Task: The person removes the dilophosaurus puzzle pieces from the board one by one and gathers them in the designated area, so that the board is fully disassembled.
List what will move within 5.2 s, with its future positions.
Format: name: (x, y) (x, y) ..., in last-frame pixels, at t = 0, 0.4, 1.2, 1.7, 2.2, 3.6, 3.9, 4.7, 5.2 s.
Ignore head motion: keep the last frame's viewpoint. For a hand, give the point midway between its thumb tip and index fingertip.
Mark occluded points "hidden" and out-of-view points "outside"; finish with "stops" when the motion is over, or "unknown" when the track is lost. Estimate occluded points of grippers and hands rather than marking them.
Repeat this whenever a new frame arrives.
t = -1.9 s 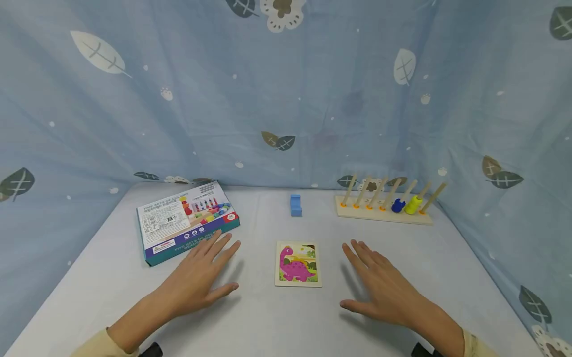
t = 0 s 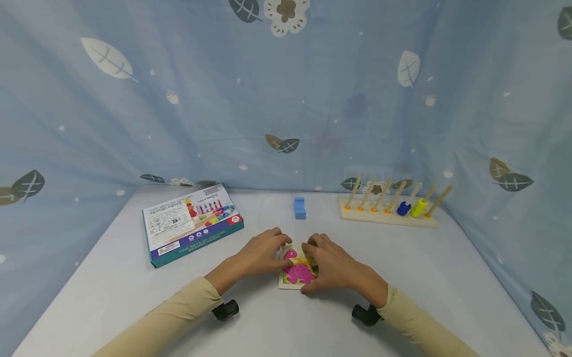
puzzle piece with pink dinosaur head: (290, 254) (290, 254) (291, 252) (291, 252) (291, 250) (246, 250) (245, 249) hidden hidden
left hand: (288, 256) (290, 259) (289, 258) (292, 256) (293, 256) (247, 256) (249, 256) (297, 250) (303, 255)
right hand: (298, 271) (297, 272) (296, 279) (296, 279) (295, 281) (306, 284) (309, 284) stops

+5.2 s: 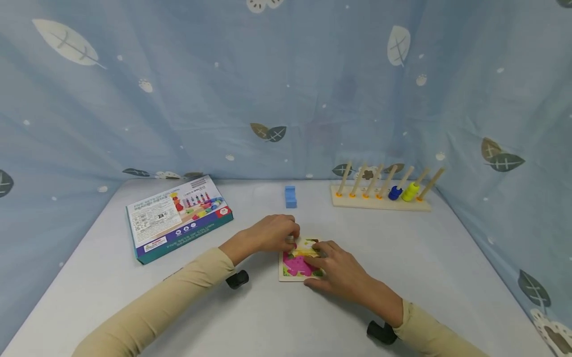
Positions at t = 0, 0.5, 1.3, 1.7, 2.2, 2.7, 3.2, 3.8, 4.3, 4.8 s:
pale cream puzzle piece: (302, 244) (302, 244) (306, 243) (306, 243) (308, 241) (294, 231) (264, 225) (262, 241) (264, 244) hidden
left hand: (294, 246) (292, 248) (292, 248) (302, 249) (305, 248) (294, 234) (265, 228) (261, 245) (261, 248) (271, 241)
right hand: (303, 274) (302, 275) (303, 274) (303, 275) (303, 275) (303, 275) (303, 274) (311, 277) (313, 278) (315, 281)

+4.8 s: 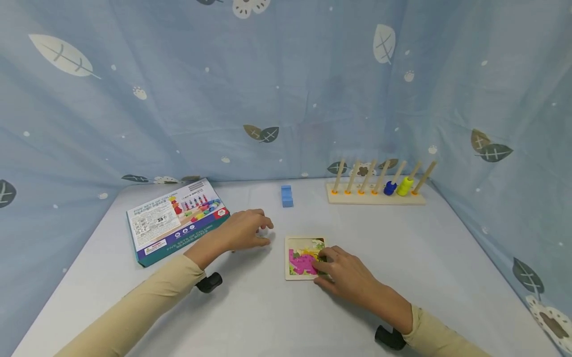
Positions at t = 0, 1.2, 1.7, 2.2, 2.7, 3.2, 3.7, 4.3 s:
puzzle piece with dark green foliage: (318, 244) (320, 242) (320, 242) (321, 241) (312, 243) (309, 245) (301, 237) (278, 235)
left hand: (268, 240) (316, 243) (316, 243) (320, 242) (310, 248) (310, 255) (302, 243) (282, 239)

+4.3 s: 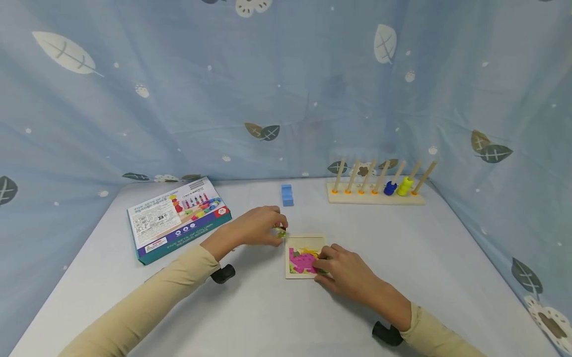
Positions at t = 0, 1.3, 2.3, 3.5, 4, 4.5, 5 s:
pink and green edge puzzle piece: (295, 255) (295, 255) (299, 250) (300, 248) (300, 248) (283, 233) (257, 232)
left hand: (282, 238) (279, 243) (304, 256) (304, 256) (303, 254) (288, 239) (265, 235)
right hand: (312, 277) (317, 273) (312, 264) stops

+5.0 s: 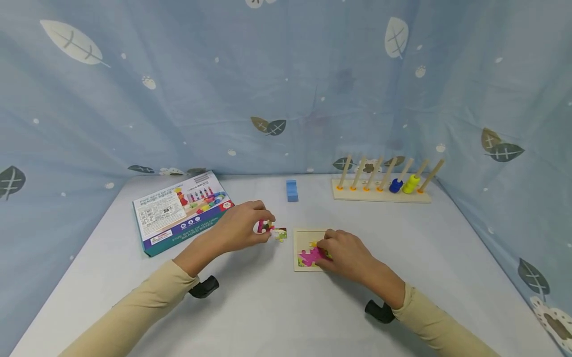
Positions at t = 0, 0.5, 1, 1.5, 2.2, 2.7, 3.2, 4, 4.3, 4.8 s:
pink and green edge puzzle piece: (264, 227) (245, 233) (238, 247) (237, 250) (237, 249) hidden hidden hidden hidden hidden
left hand: (270, 231) (252, 237) (242, 251) (241, 257) (242, 256) (267, 249) (298, 247) (318, 251) stops

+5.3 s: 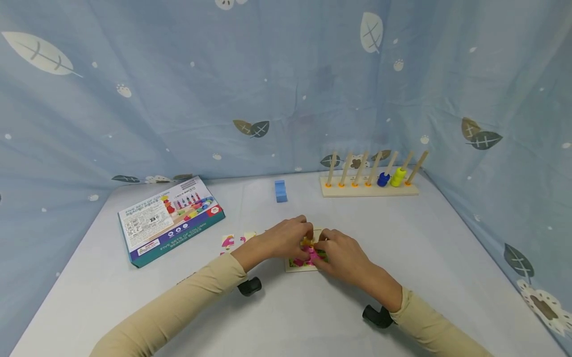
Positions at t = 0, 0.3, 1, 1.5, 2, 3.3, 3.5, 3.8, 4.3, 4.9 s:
pink and yellow puzzle piece: (307, 244) (307, 244) (304, 244) (282, 240) (257, 240) (249, 254) (248, 254) (249, 253) hidden hidden
left hand: (309, 252) (310, 252) (306, 251) (284, 248) (259, 246) (250, 261) (250, 260) (258, 258) (287, 255) (312, 250)

